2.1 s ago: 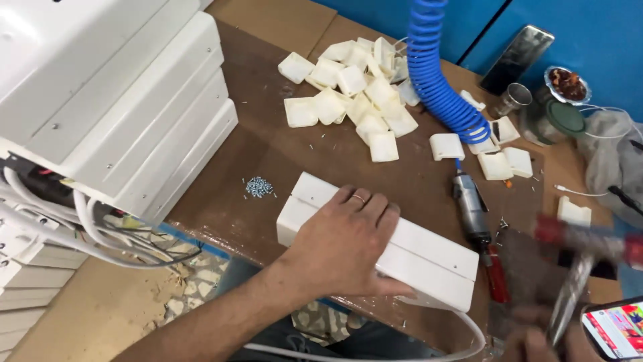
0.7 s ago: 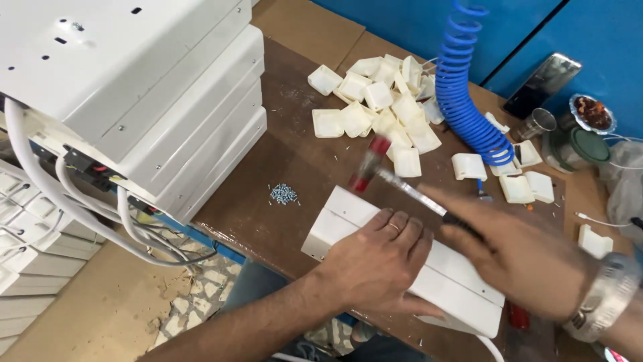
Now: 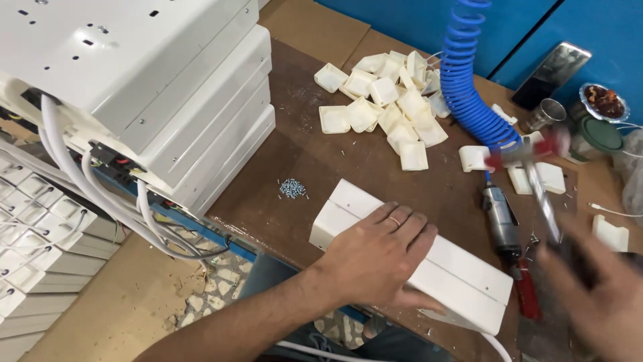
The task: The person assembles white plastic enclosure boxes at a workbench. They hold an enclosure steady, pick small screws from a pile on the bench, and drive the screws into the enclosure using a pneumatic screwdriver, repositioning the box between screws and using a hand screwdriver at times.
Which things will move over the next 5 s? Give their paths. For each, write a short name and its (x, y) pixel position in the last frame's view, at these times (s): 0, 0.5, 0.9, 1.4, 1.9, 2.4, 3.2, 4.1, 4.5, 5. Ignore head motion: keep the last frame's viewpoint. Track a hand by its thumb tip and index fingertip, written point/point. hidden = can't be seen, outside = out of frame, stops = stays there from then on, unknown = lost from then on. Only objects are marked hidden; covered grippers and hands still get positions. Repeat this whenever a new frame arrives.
red-tipped mallet: (540, 193) (478, 251) (473, 244) stops
pneumatic screwdriver with blue coiled hose: (502, 223) (502, 223) (502, 223) (502, 223) (502, 223) (502, 223) (502, 223) (502, 223) (513, 223) (584, 227)
small silver screw: hidden hidden hidden hidden hidden hidden hidden (276, 223) (325, 325) (346, 322)
left hand: (439, 311)/(423, 227) (274, 183)/(287, 166) (271, 185)/(282, 177) (271, 188)/(281, 181) (255, 205)/(252, 198) (283, 198)/(284, 193) (275, 209)/(287, 201) (269, 228)/(277, 219) (320, 317)/(325, 315) (337, 319)/(347, 320)
right hand: (534, 258)/(544, 222) (495, 327)/(512, 301) (504, 332)/(519, 317) (503, 337)/(520, 314) (500, 339)/(518, 316) (500, 336)/(521, 313) (497, 339)/(520, 310) (517, 318)/(536, 307) (501, 236)/(531, 229) (594, 221)/(570, 222)

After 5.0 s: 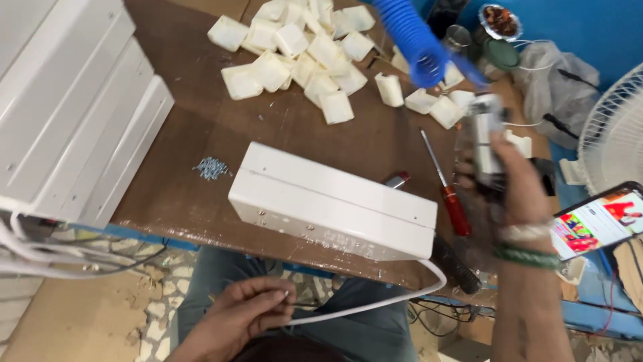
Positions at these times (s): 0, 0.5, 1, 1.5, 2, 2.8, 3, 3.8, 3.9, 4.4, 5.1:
pneumatic screwdriver with blue coiled hose: (488, 146) (506, 238) (530, 269) (518, 268) (513, 282) (603, 177) (582, 165) (566, 157) (566, 155) (569, 167) (583, 197)
small silver screw: (287, 293) (328, 309) (355, 287) (357, 288) (359, 295) (431, 222) (429, 220) hidden hidden hidden hidden
left hand: (276, 292)/(289, 290) (318, 306)/(332, 302) (345, 284)/(359, 284) (347, 292)/(358, 281) (355, 301)/(359, 288) (418, 266)/(404, 215) (420, 266)/(400, 192) (418, 228)/(419, 215) (418, 227)/(419, 215) (417, 226)/(419, 216) (418, 227)/(417, 221)
right hand: (495, 139)/(478, 144) (519, 238)/(480, 219) (545, 248)/(523, 234) (522, 248)/(511, 230) (511, 266)/(493, 241) (559, 159)/(554, 152) (523, 156)/(521, 143) (481, 166)/(488, 150) (481, 168)/(488, 153) (477, 179)/(489, 160) (469, 198)/(491, 177)

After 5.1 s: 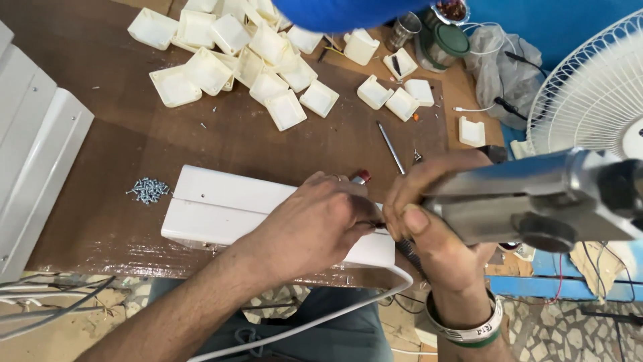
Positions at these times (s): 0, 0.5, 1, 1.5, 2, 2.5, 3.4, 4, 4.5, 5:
white plastic enclosure box with cable: (279, 217) (286, 222) (289, 233) (289, 233) (289, 233) (289, 233) (289, 233) (280, 226) (278, 229) (277, 222)
pneumatic screwdriver with blue coiled hose: (517, 204) (569, 156) (628, 259) outside outside outside (575, 310) (520, 209) (517, 200) (521, 230)
left hand: (367, 234)/(367, 227) (383, 235)/(379, 222) (218, 359)/(236, 354) (201, 352)/(222, 328) (299, 354)/(313, 333) (305, 352)/(316, 332) (379, 276)/(378, 231) (373, 247)/(375, 195) (375, 243)/(365, 188) (367, 240)/(366, 187)
right hand: (407, 212)/(429, 183) (458, 160)/(465, 128) (560, 228)/(570, 201) (412, 272)/(416, 216) (531, 355)/(500, 333) (528, 315)/(494, 301) (457, 280)/(545, 262) (453, 198)/(462, 165) (427, 206)/(441, 178) (430, 223)/(449, 189)

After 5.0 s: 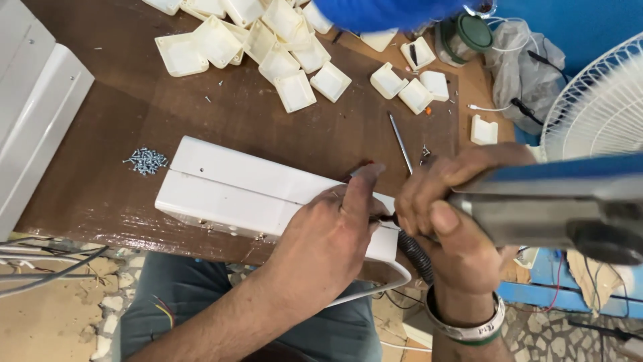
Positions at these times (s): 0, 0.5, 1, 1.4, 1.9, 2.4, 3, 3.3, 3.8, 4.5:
pneumatic screwdriver with blue coiled hose: (537, 213) (526, 170) (535, 169) (539, 146) outside (535, 227) (413, 190) (410, 201) stops
red-handled screwdriver: (404, 153) (404, 153) (404, 153) (404, 153) (404, 153) (404, 153) (404, 153) (479, 190) (629, 237) (595, 194)
left hand: (368, 224)/(372, 169) (370, 227)/(372, 171) (365, 224)/(372, 171) (371, 222)/(374, 176) (361, 216)/(385, 179) (372, 228)/(388, 213) (387, 227)/(383, 216) (391, 222)/(391, 208) (373, 231)/(391, 196) (369, 229)/(381, 190)
right hand: (437, 204)/(460, 172) (430, 174)/(443, 146) (435, 179)/(451, 160) (443, 157)/(452, 129) (591, 241)/(578, 220) (474, 216)/(480, 218) (405, 195)/(422, 180) (422, 188)/(430, 186) outside outside

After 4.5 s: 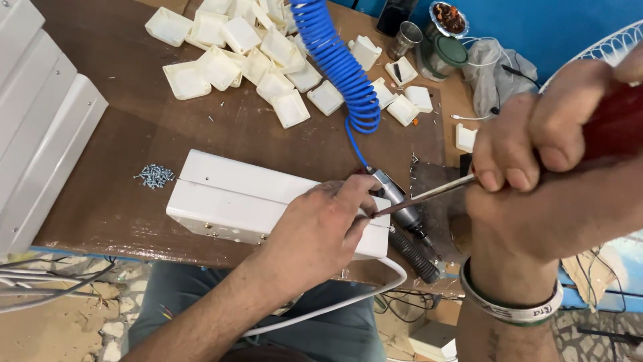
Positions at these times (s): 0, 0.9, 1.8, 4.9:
white plastic enclosure box with cable: (278, 205) (290, 212) stops
red-handled screwdriver: (522, 161) hidden (537, 175) (400, 178)
left hand: (362, 223)/(370, 187) (381, 216)/(375, 187) (323, 260)/(318, 238) (215, 295)/(223, 276)

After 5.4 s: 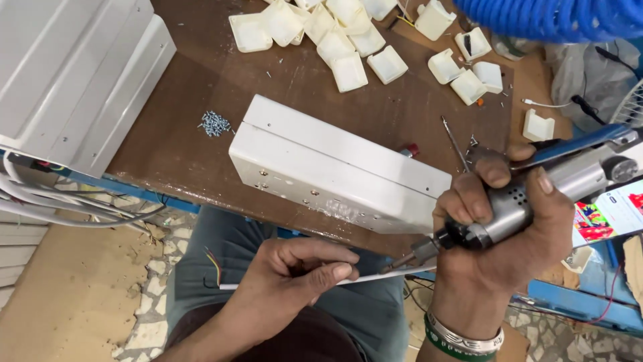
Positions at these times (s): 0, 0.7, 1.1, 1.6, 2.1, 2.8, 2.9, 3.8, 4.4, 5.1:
white plastic enclosure box with cable: (340, 166) (340, 166) (340, 166) (340, 166) (340, 166) (343, 156) stops
pneumatic screwdriver with blue coiled hose: (527, 199) (524, 209) (534, 222) (527, 226) (615, 316) outside (642, 113) (610, 110) (621, 95) (637, 114)
small silver screw: (354, 267) (372, 265) (365, 260) (368, 257) (411, 286) hidden hidden hidden hidden hidden
left hand: (341, 272)/(353, 261) (364, 273)/(370, 276) (351, 261)/(364, 257) (355, 262)/(368, 248) (403, 292)/(405, 283) (444, 192)/(443, 174) (438, 194)/(437, 174) (435, 183)/(428, 174) (431, 182)/(426, 173) (437, 183)/(426, 172)
right hand: (548, 179)/(520, 167) (551, 182)/(525, 173) (558, 202)/(539, 189) (538, 207)/(528, 191) outside/(622, 292) (582, 108)/(592, 91) (570, 106)/(576, 84) (504, 119)/(517, 100) (540, 103)/(538, 89) (518, 112)/(534, 95)

